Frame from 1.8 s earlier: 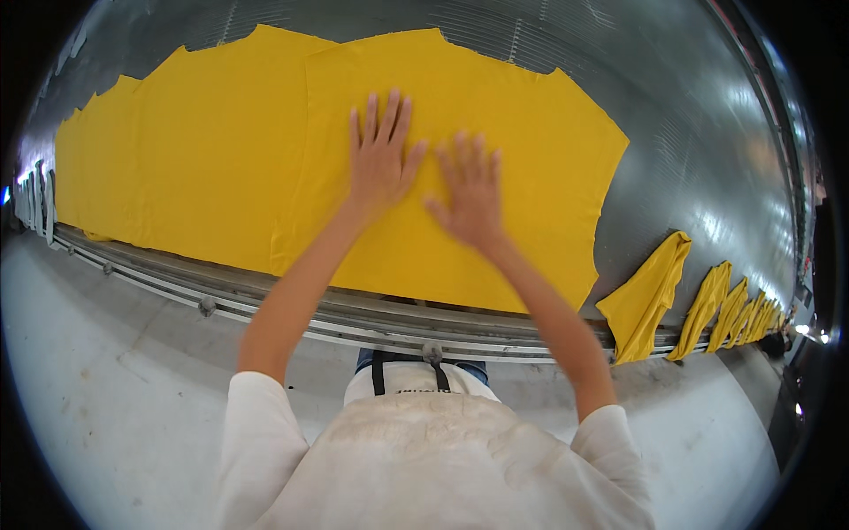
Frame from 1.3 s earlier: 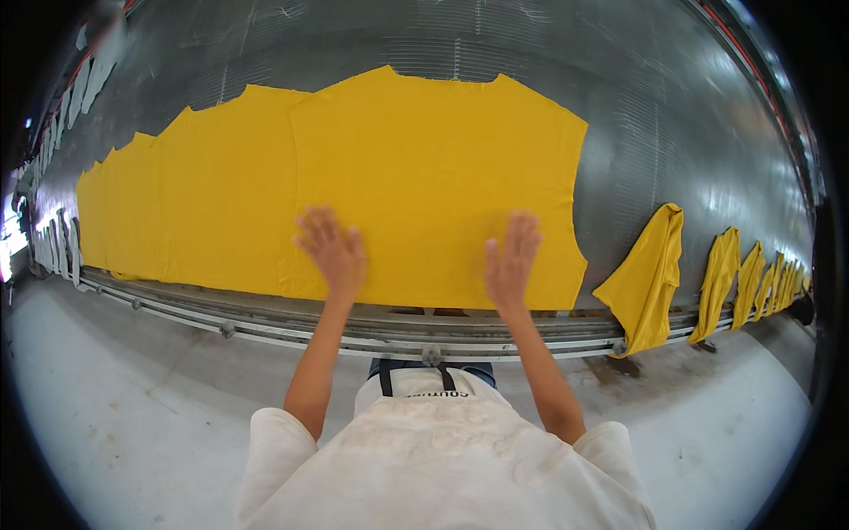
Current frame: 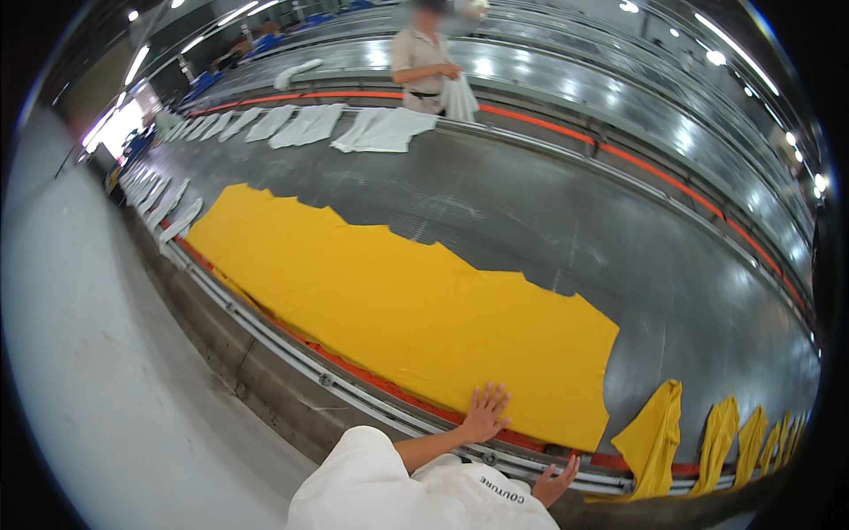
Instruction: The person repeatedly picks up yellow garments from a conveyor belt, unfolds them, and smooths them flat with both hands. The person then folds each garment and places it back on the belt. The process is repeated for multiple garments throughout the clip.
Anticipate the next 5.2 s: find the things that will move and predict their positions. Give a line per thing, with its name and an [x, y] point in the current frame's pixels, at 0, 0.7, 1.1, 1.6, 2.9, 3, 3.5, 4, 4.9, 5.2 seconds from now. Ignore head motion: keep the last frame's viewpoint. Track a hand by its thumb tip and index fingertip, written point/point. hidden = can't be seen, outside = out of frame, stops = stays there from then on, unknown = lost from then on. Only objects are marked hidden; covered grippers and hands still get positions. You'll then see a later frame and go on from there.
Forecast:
yellow shirt fabric panel: [651, 439] [651, 439] [651, 439] [642, 436] [687, 481] [696, 478] [685, 388] [692, 329] [641, 400] [642, 402]
left hand: [508, 418]/[507, 392] [513, 400]/[493, 381] [580, 453]/[560, 456] [618, 467]/[618, 456] [537, 433]/[541, 406] [546, 442]/[552, 416] [604, 286]/[604, 289] [589, 280]/[590, 285] [523, 414]/[520, 420] [521, 419]/[518, 427]
right hand: [553, 469]/[576, 456] [593, 511]/[608, 504] [631, 499]/[631, 502] [621, 477]/[605, 484] unknown

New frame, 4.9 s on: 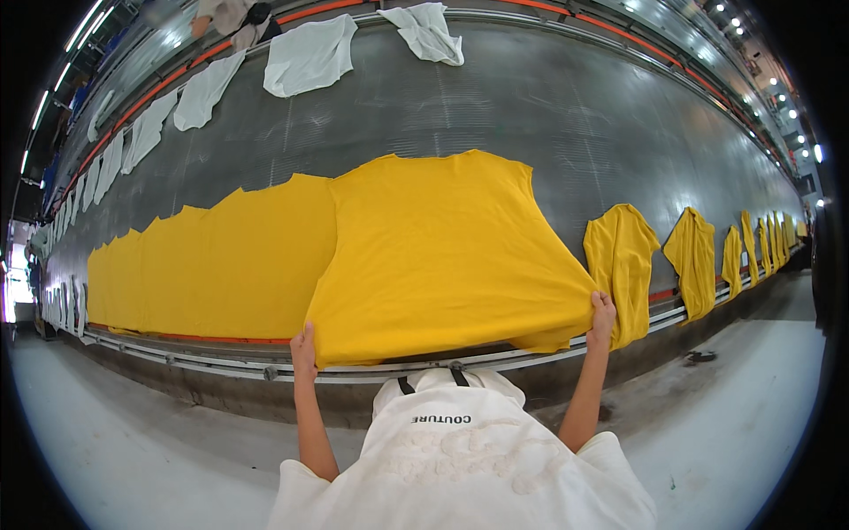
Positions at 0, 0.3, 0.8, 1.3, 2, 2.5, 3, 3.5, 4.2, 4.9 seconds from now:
yellow shirt fabric panel: [444, 258] [448, 260] [438, 262] [437, 261] [449, 265] [441, 253] [440, 252] [437, 251] [427, 247] [420, 246]
left hand: [306, 322]/[317, 324] [306, 327]/[318, 332] [305, 331]/[316, 334] [319, 330]/[320, 340] [315, 331]/[314, 336] [307, 328]/[311, 334] [311, 330]/[310, 336] [311, 335]/[313, 344] [372, 347]/[361, 340] [337, 198]/[332, 197]
right hand: [593, 291]/[592, 290] [596, 293]/[594, 291] [590, 301]/[587, 299] [565, 307]/[566, 305] [570, 308]/[572, 307] [561, 287]/[563, 285] [563, 292]/[565, 288] [569, 292]/[568, 293] [526, 287]/[532, 278] [401, 168]/[401, 162]

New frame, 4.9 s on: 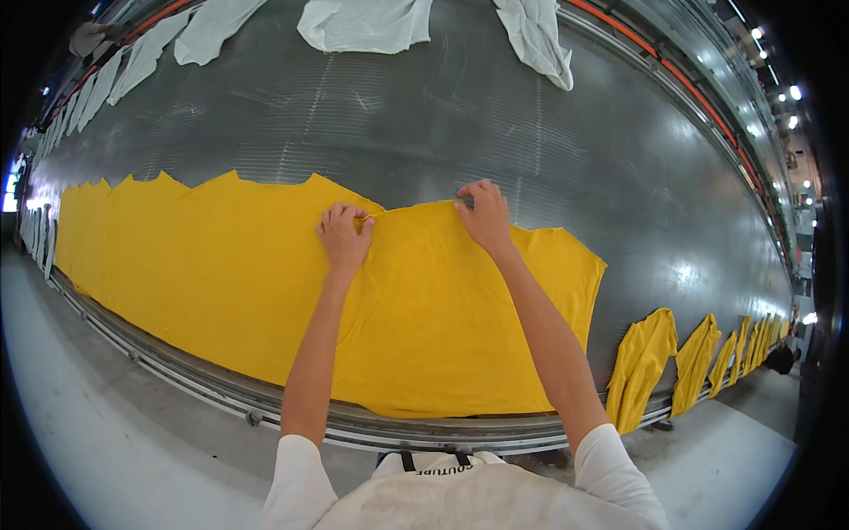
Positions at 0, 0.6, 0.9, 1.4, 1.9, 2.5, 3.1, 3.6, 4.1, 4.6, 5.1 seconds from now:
yellow shirt fabric panel: [458, 307] [454, 306] [463, 310] [480, 305] [485, 303] [491, 301] [492, 316] [483, 316] [465, 319] stops
left hand: [369, 218]/[361, 214] [358, 208]/[353, 206] [360, 204]/[352, 198] [473, 231]/[476, 224] [471, 210]/[468, 208] [503, 239]/[509, 203] [547, 230]/[540, 225] [541, 212]/[535, 211] [562, 297]/[579, 271] [562, 291]/[569, 256] [559, 267]/[558, 229]
right hand: [463, 204]/[465, 195] [504, 204]/[507, 197] [537, 233]/[538, 225] [527, 225]/[530, 225] [527, 226]/[530, 226] [571, 259]/[579, 245] [595, 268]/[598, 268] [603, 259]/[605, 260] [618, 284]/[629, 273] [611, 323]/[624, 323] [612, 321]/[624, 322]

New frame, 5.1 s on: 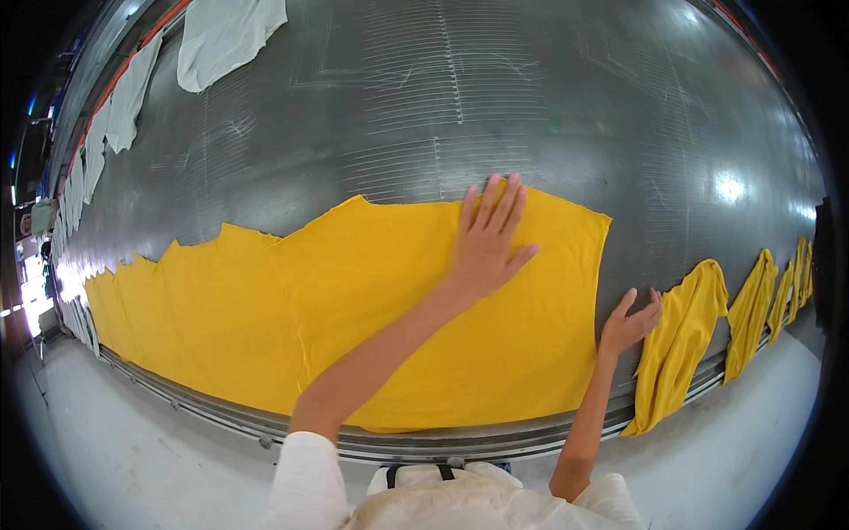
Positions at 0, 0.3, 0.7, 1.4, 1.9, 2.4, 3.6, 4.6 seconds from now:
left hand: [534, 244]/[521, 190] [374, 221]/[358, 185] [338, 218]/[334, 216] [359, 205]/[343, 205] [316, 226]/[302, 224] [313, 221]/[291, 234] unknown
right hand: [636, 292]/[654, 290] [628, 267]/[646, 254] [509, 201]/[511, 180] [446, 254]/[445, 211] [433, 233]/[433, 182] [418, 212]/[420, 207] [425, 205]/[425, 204] [465, 207]/[463, 181]

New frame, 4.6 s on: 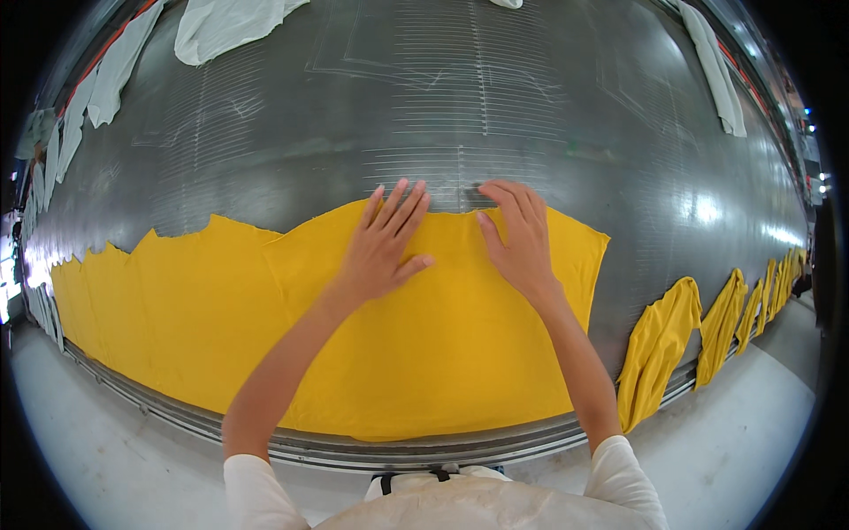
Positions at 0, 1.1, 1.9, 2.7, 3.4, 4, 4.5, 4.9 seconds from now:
yellow shirt fabric panel: [435, 325] [433, 325] [446, 316] [446, 316] [446, 316] [446, 316] [446, 316] [460, 306]
left hand: [437, 261]/[425, 196] [453, 250]/[444, 198] [497, 242]/[487, 180] [476, 304]/[510, 270] [490, 381]/[512, 339] [421, 402]/[413, 370] [477, 368]/[484, 325] [514, 394]/[531, 355]
right hand: [481, 218]/[483, 192] [474, 221]/[474, 211] [548, 229]/[559, 202] [606, 322]/[632, 317] [578, 311]/[609, 290] unknown

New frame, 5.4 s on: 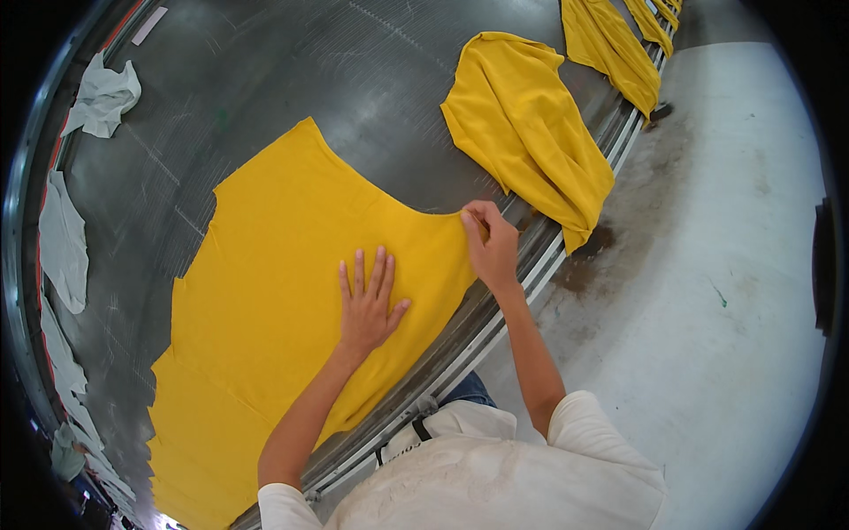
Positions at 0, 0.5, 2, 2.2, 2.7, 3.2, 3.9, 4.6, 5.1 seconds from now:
left hand: [408, 301]/[387, 258] [419, 315]/[418, 268] [391, 216]/[359, 171] [432, 319]/[414, 277] [338, 370]/[305, 360] [308, 374]/[278, 351] [180, 340]/[157, 344] [134, 328]/[119, 331] [184, 311]/[162, 303]
right hand: [467, 217]/[467, 215] [465, 212]/[468, 209] [469, 212]/[473, 210] [476, 201]/[480, 198] [343, 292]/[321, 253] [351, 287]/[332, 251] [353, 290]/[334, 259] stops

